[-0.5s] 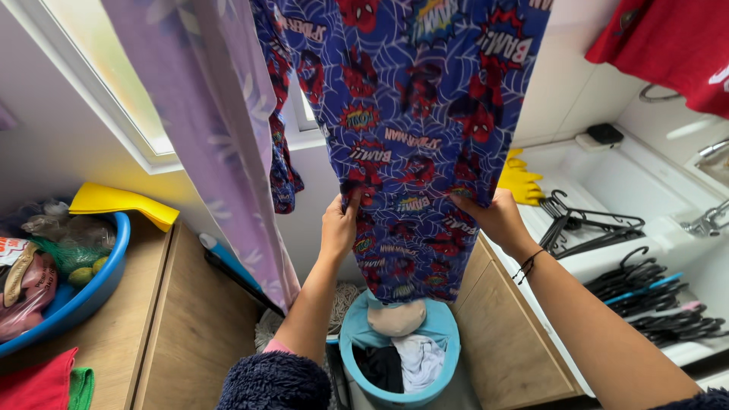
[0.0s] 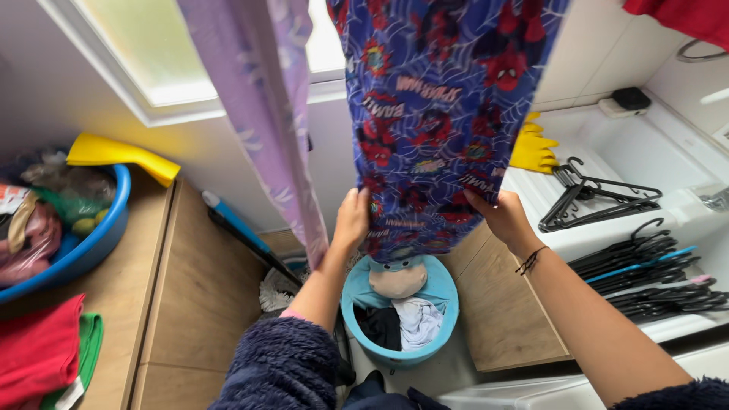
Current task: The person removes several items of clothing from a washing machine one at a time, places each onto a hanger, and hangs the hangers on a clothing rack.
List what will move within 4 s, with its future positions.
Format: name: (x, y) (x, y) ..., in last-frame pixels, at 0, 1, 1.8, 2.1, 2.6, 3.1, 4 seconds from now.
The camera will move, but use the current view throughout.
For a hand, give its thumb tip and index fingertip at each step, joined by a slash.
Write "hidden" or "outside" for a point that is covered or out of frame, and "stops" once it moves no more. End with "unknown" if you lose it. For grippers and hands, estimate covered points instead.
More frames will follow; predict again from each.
blue Spider-Man pajama garment: (433, 125) (476, 129) (371, 214) (371, 214) (371, 214) hidden hidden
left hand: (376, 193)/(373, 199) (385, 227)/(376, 225) (584, 360)/(577, 343) (613, 385)/(589, 355) (636, 396)/(604, 349) (593, 382)/(569, 335) outside
right hand: (462, 194)/(465, 201) (472, 239)/(487, 249) outside outside outside outside outside

